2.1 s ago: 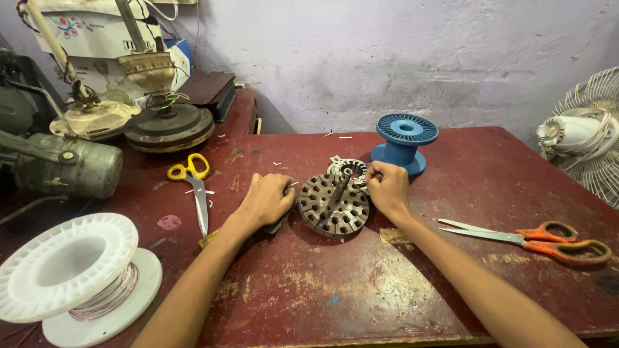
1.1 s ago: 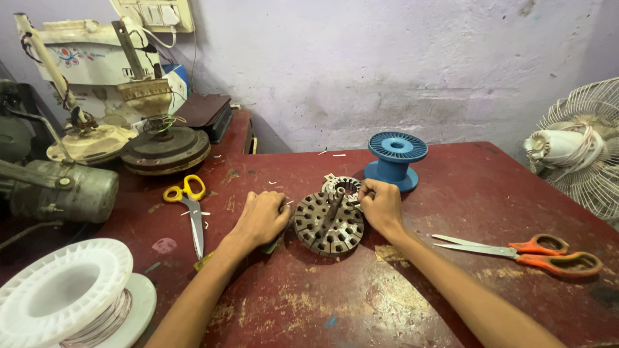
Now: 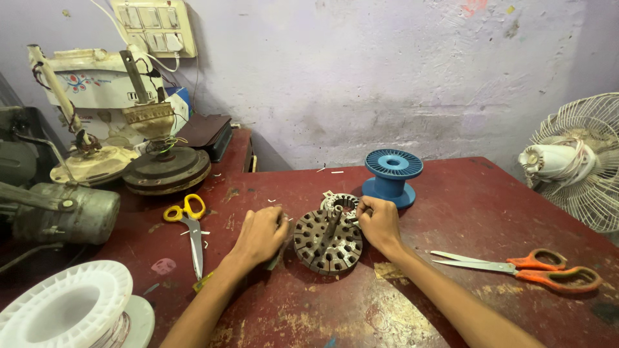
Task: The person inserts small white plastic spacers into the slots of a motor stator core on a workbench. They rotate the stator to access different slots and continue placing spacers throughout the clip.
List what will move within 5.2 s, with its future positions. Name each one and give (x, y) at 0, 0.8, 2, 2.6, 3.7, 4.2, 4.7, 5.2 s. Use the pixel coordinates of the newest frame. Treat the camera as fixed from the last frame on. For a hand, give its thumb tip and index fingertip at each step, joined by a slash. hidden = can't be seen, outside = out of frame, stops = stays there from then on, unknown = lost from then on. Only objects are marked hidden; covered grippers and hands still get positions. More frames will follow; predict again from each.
small dark piece of sandpaper: (274, 260) (313, 223) (343, 189) (333, 209) (335, 228) (326, 242) (342, 237) (336, 248)
left hand: (285, 217)/(278, 222) (301, 194)/(297, 206) (322, 220)/(289, 191) (328, 228)/(297, 198) (322, 225)/(297, 197) (317, 224)/(305, 203) stops
right hand: (366, 212)/(360, 216) (337, 216)/(335, 206) (345, 192)/(340, 178) (336, 212)/(335, 202) (335, 234)/(332, 225) (330, 255)/(329, 251) (346, 243)/(341, 241) (351, 253)/(333, 256)

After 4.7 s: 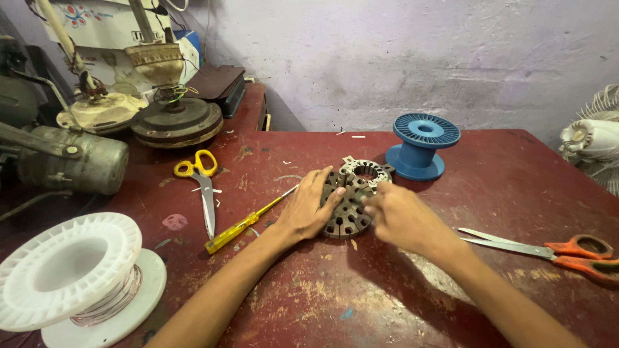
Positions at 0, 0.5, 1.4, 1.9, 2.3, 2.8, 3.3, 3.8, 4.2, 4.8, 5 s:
small dark piece of sandpaper: (365, 205) (358, 215) (356, 209) (348, 216) (355, 209) (360, 201) (361, 202) (348, 219) (345, 218) (355, 214) (357, 203)
left hand: (342, 191)/(326, 166) (340, 189)/(324, 165) (338, 187)/(323, 163) (334, 183)/(320, 162) (331, 181)/(320, 161) (335, 184)/(323, 164) (347, 188)/(318, 168) stops
right hand: (369, 211)/(362, 209) (374, 221)/(354, 223) (356, 219)/(342, 202) (357, 225)/(354, 229) (367, 222)/(355, 217) (362, 205)/(358, 195) (362, 213)/(359, 207) (358, 227)/(351, 227) (357, 225)/(353, 225) (358, 222)/(349, 217) (369, 212)/(355, 200)

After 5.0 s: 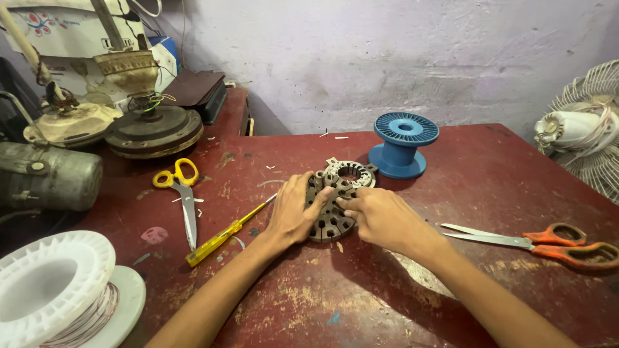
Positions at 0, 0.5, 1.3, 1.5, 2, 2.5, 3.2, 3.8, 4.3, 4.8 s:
small dark piece of sandpaper: (342, 207) (334, 225) (343, 208) (337, 217) (344, 214) (339, 219) (346, 223) (345, 229) (344, 213) (340, 212)
right hand: (354, 216)/(340, 204) (342, 228)/(334, 222) (354, 216)/(343, 209) (353, 222)/(337, 216) (353, 222)/(337, 213) (349, 226)/(331, 214) (354, 230)/(340, 224) (349, 235)/(344, 235) (357, 218)/(342, 208) (351, 220)/(338, 212)

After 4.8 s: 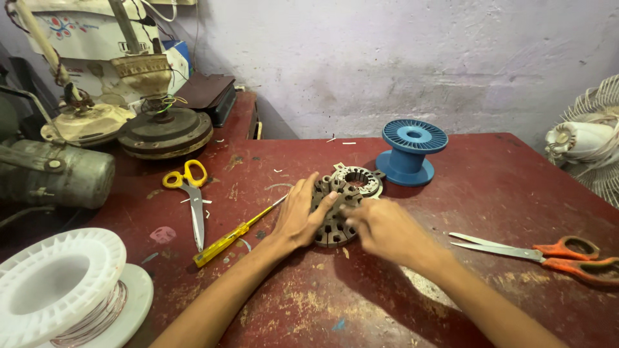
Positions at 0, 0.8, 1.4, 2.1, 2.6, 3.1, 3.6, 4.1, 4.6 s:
small dark piece of sandpaper: (346, 216) (329, 225) (333, 226) (328, 224) (324, 225) (325, 219) (328, 231) (347, 211) (354, 199)
left hand: (335, 195)/(312, 171) (319, 185)/(299, 163) (319, 183)/(302, 165) (319, 182)/(305, 166) (296, 172)/(305, 171) (285, 169)/(308, 179) (299, 176)/(310, 180) (310, 181)/(313, 184) (316, 184)/(312, 187)
right hand: (357, 224)/(344, 216) (335, 230)/(328, 220) (337, 233)/(327, 226) (330, 229)/(327, 224) (333, 228)/(320, 222) (335, 231)/(321, 219) (342, 236)/(322, 226) (352, 217)/(340, 204) (365, 205)/(351, 197)

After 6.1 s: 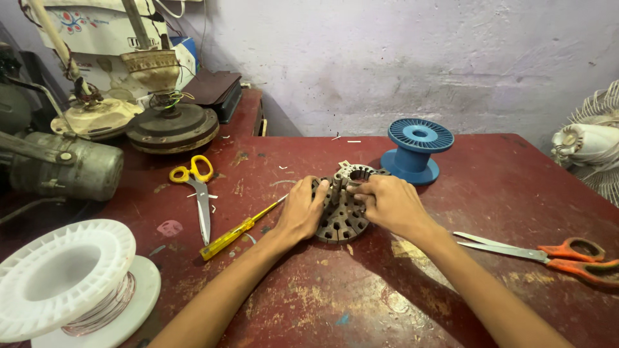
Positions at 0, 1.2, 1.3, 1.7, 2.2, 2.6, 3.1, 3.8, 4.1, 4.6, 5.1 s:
small dark piece of sandpaper: (354, 193) (354, 201) (364, 193) (351, 205) (355, 201) (360, 199) (345, 224) (342, 224) (347, 206) (333, 224) (328, 234)
right hand: (370, 196)/(359, 192) (358, 204)/(349, 198) (354, 195)/(344, 182) (349, 213)/(339, 201) (366, 206)/(348, 196) (378, 208)/(359, 201) (355, 227)/(338, 223) (352, 228)/(338, 222) (350, 212)/(345, 201) (335, 227)/(327, 220) (338, 237)/(329, 231)

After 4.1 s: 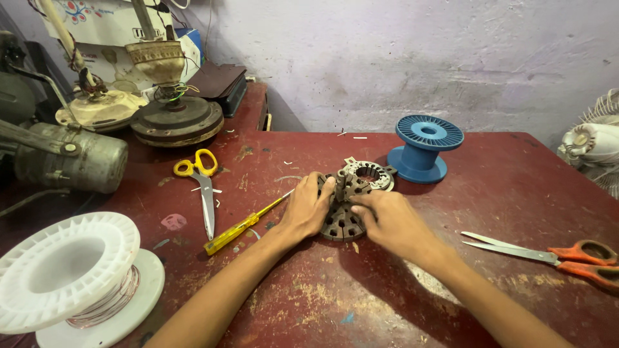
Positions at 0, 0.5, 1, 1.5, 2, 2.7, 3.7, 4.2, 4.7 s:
small dark piece of sandpaper: (355, 204) (341, 222) (335, 231) (352, 220) (361, 215) (357, 215) (359, 206) stops
right hand: (357, 210)/(353, 198) (343, 225)/(334, 217) (345, 235)/(336, 228) (366, 224)/(347, 225) (365, 221)/(367, 217) (360, 222)/(350, 212) (361, 213)/(351, 203) (360, 213)/(353, 205) (363, 211)/(355, 201)

